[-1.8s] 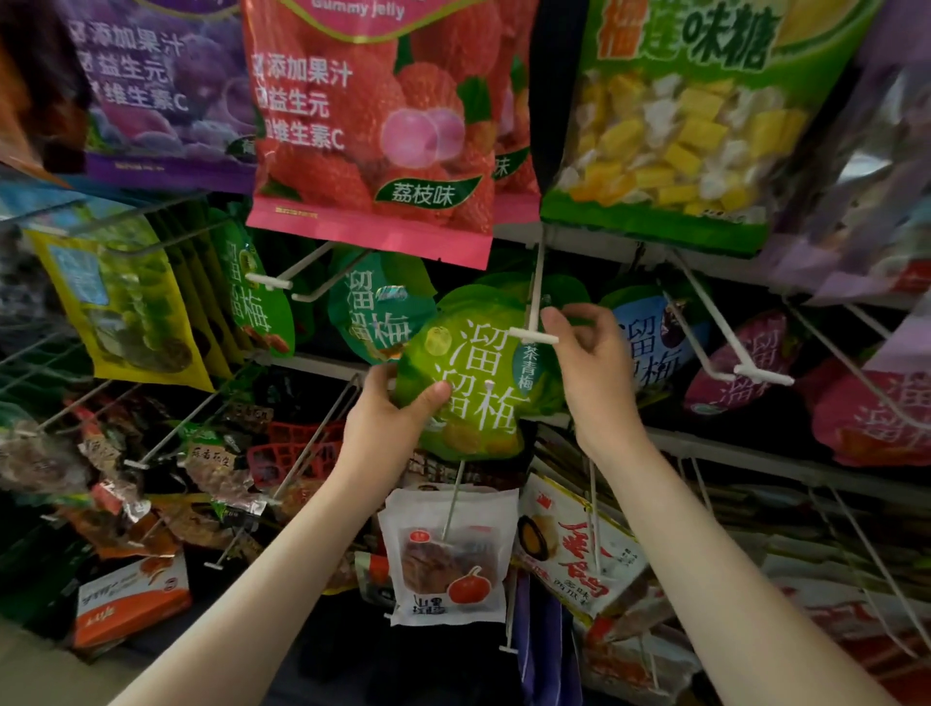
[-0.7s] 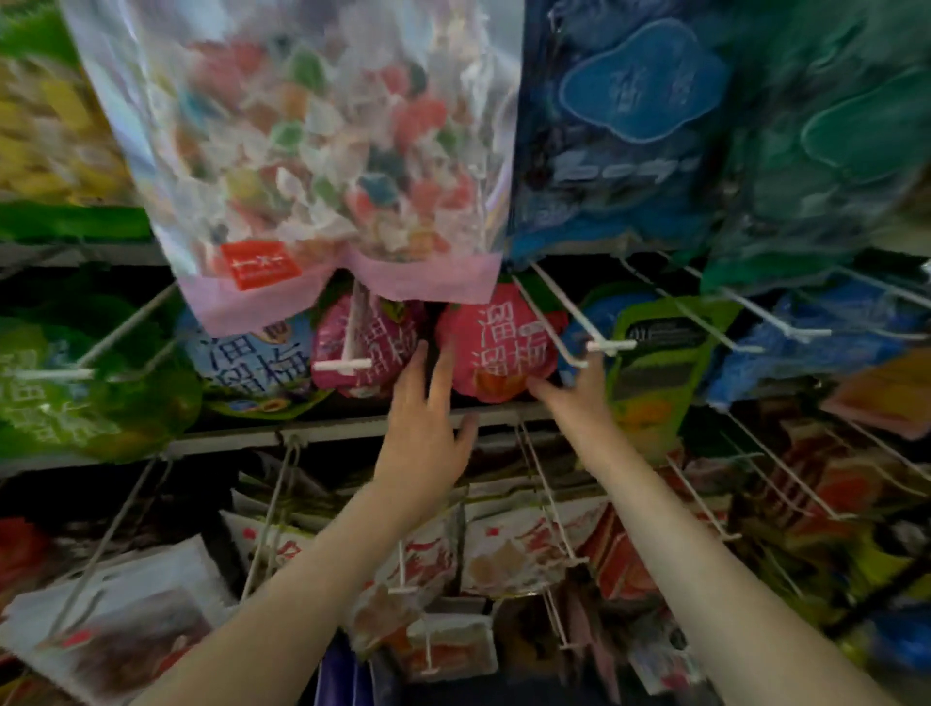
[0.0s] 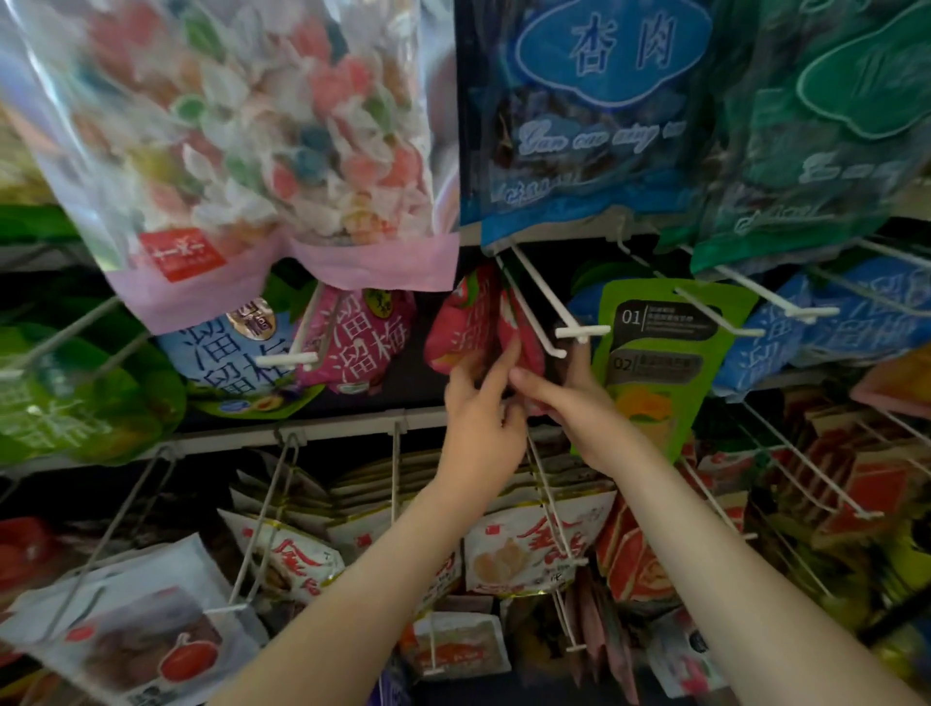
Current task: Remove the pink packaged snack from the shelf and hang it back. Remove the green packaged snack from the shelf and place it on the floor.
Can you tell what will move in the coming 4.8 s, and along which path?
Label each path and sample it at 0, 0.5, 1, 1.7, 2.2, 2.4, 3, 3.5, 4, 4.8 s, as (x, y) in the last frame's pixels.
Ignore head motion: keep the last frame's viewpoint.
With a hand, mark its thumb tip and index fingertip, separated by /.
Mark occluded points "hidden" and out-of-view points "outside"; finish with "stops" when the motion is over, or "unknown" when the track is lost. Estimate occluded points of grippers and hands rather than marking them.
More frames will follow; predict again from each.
coral pink round plum pouch: (518, 338) (517, 337) (492, 333) stops
green dried mango packet: (658, 364) (658, 364) (640, 370) (686, 437) (701, 452) (730, 452) (764, 572) outside outside outside
left hand: (516, 391)/(522, 333) (474, 396)/(453, 322) (566, 413)/(556, 356) (691, 355)/(698, 347) (724, 367)/(734, 358) (761, 370)/(775, 362) (780, 503)/(789, 507) outside outside outside
right hand: (499, 372)/(546, 316) (501, 382)/(530, 316) (672, 374)/(717, 340) (745, 330)/(742, 329) (764, 344)/(773, 343) (800, 343)/(812, 346) (822, 489)/(819, 499) outside outside outside

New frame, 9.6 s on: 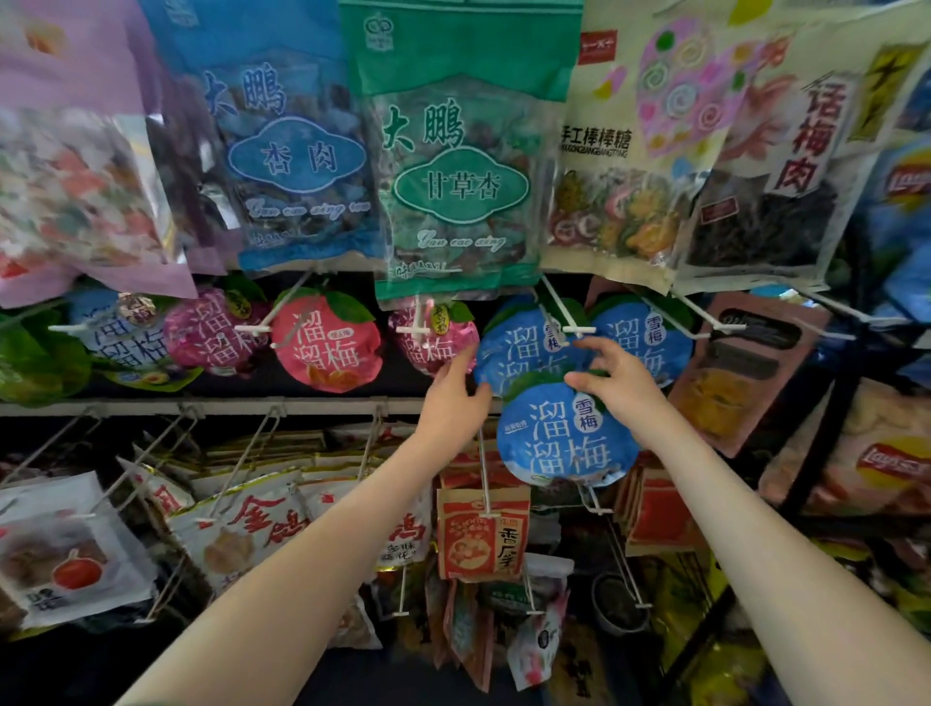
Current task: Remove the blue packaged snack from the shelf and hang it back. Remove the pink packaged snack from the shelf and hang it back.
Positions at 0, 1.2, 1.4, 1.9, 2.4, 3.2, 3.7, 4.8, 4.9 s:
blue round plum pouch: (566, 429) (543, 420) (494, 443) (333, 412) (356, 399) (337, 414) (320, 418) (323, 410) (328, 418)
magenta pink round plum pouch: (435, 333) (435, 333) (435, 333) (424, 332) (436, 329) (422, 331) (429, 329) (421, 335) (411, 346)
left hand: (489, 376)/(475, 335) (514, 350)/(525, 363) (477, 389)/(480, 396) (326, 366)/(326, 373) (335, 358)/(338, 363) (307, 372)/(312, 380) (293, 379)/(297, 385) (304, 366)/(305, 375) (308, 367)/(307, 376)
right hand: (561, 372)/(570, 342) (559, 363)/(567, 363) (502, 380)/(501, 379) (422, 343)/(474, 299) (420, 348)/(481, 303) (403, 347)/(441, 345) (403, 348)/(466, 335) (421, 356)/(447, 339) (422, 364)/(436, 347)

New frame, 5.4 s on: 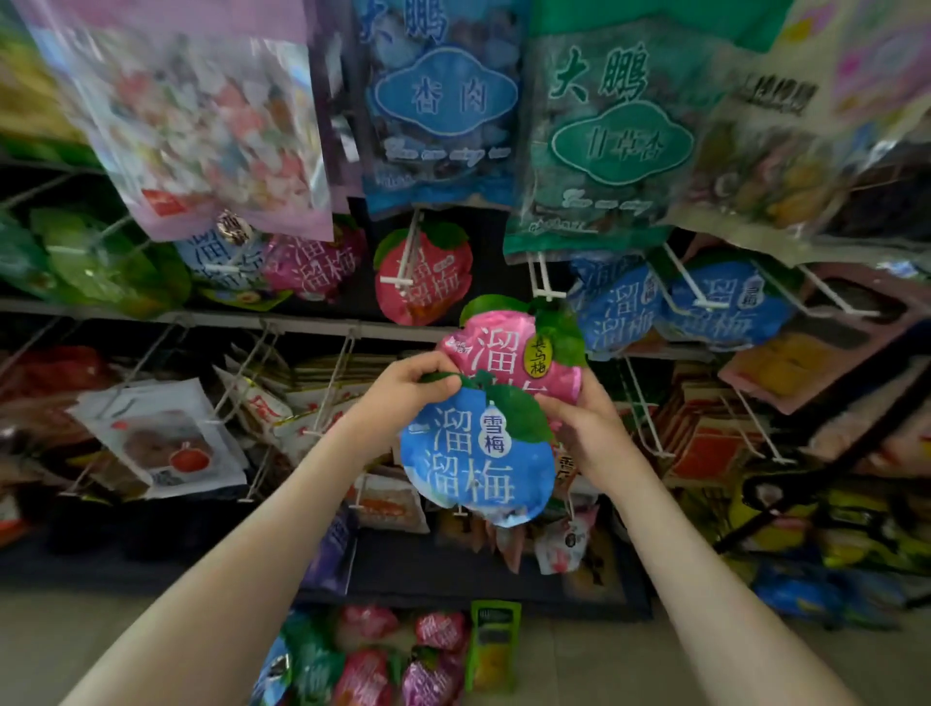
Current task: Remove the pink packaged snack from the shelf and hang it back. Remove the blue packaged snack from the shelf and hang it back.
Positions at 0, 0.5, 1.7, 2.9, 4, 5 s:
blue round plum pouch: (477, 451) (333, 481) (214, 379) (364, 384) (529, 364) (519, 290)
magenta pink round plum pouch: (512, 357) (372, 385) (263, 325) (315, 267) stops
left hand: (460, 384)/(456, 392) (312, 416)/(308, 422) (173, 334)/(168, 336) (349, 321)/(350, 331) (518, 297)/(526, 304) (509, 314)/(509, 254)
right hand: (531, 405)/(537, 363) (378, 334)/(376, 335) (270, 258)/(268, 272) (355, 323)/(354, 334) (550, 290)/(548, 294) (543, 270)/(544, 260)

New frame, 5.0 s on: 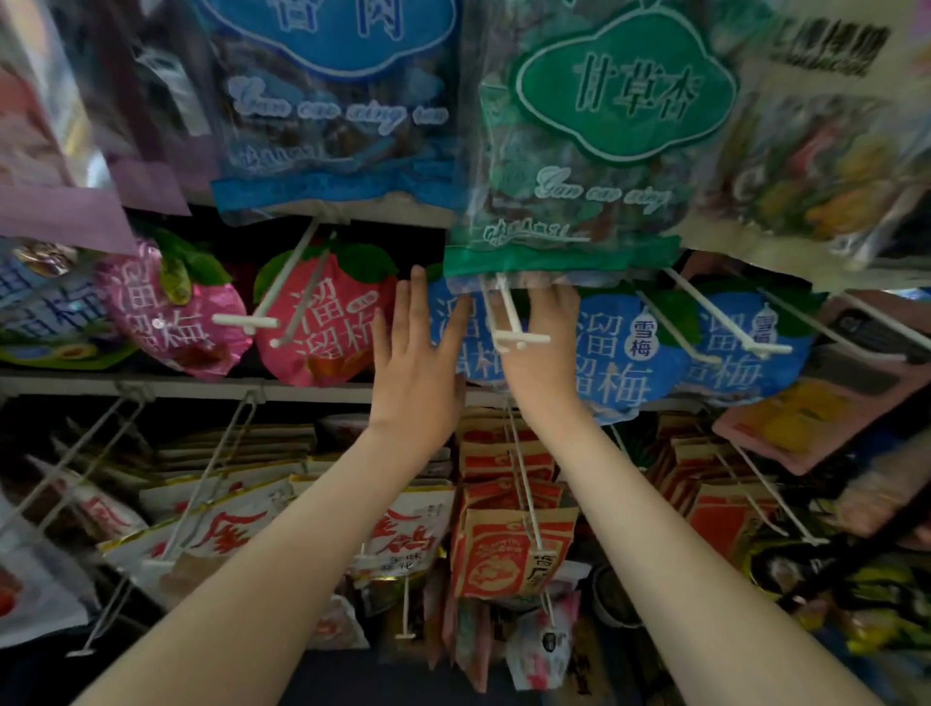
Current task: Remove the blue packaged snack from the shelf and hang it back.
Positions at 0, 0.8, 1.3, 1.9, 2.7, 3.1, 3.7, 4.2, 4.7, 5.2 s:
blue round plum pouch: (623, 349) (624, 378) (635, 502) (467, 449) (467, 343) (485, 344) (458, 327) stops
blue round plum pouch: hidden (615, 319) (615, 319) (615, 319) (615, 319) (615, 319) (615, 342) (814, 500) (647, 522) (511, 483)
left hand: (460, 366)/(458, 283) (603, 410)/(572, 325) (605, 412)/(620, 405) (418, 365)/(419, 376) (457, 392)/(429, 302) (510, 384)/(477, 316) (561, 389)/(529, 311) (712, 439)/(689, 355) (567, 463)/(551, 372) (466, 459)/(441, 357)
right hand: (504, 304)/(505, 290) (675, 329)/(677, 334) (704, 412)/(694, 396) (501, 335)/(501, 364) (498, 285)/(490, 301) (616, 345)/(678, 319) (649, 343)/(643, 335) (783, 425)/(777, 426) (652, 411)/(646, 385) (518, 337)/(514, 356)

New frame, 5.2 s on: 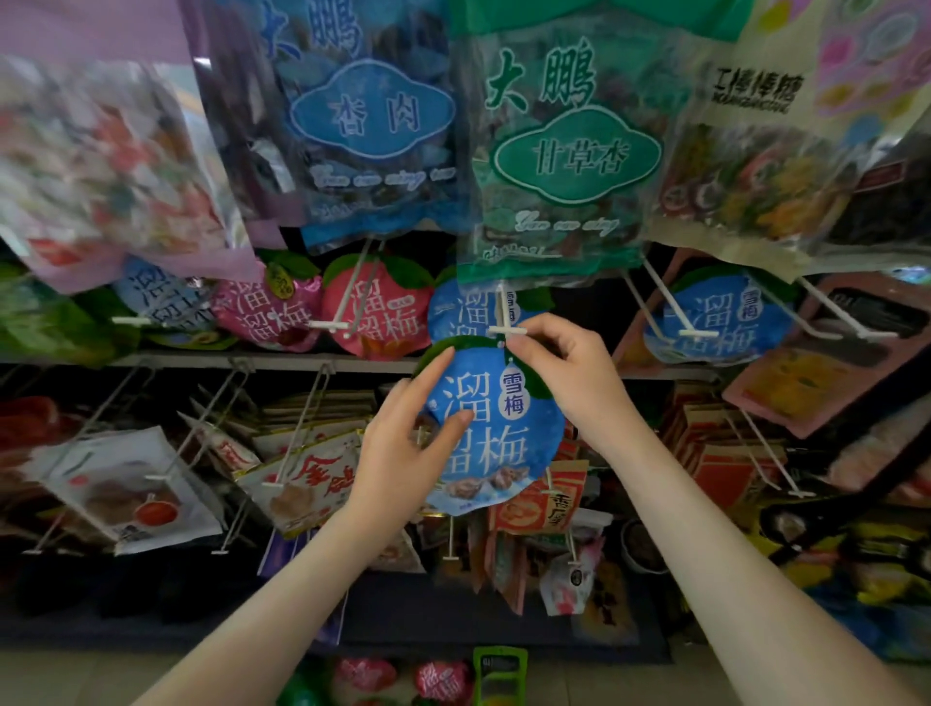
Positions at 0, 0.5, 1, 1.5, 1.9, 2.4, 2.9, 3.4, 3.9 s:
blue round plum pouch: (487, 425) (487, 402) (489, 393) (499, 336) stops
blue round plum pouch: (719, 316) (719, 316) (719, 316) (719, 316) (708, 314) (722, 328) (788, 369) (866, 462) (718, 493)
left hand: (469, 413)/(450, 347) (471, 390)/(465, 330) (475, 382)/(469, 324) (525, 378)/(490, 316) (679, 391)/(659, 324) (724, 330)/(711, 312) (744, 343)/(752, 348) (801, 408)/(794, 417) (648, 457)/(642, 460)
right hand: (507, 330)/(503, 344) (515, 321)/(512, 340) (505, 317)/(502, 326) (599, 345)/(591, 337) (716, 316)/(750, 300) (734, 318)/(767, 280) (789, 329)/(804, 281) (873, 357)/(884, 368) (739, 405)/(747, 428)

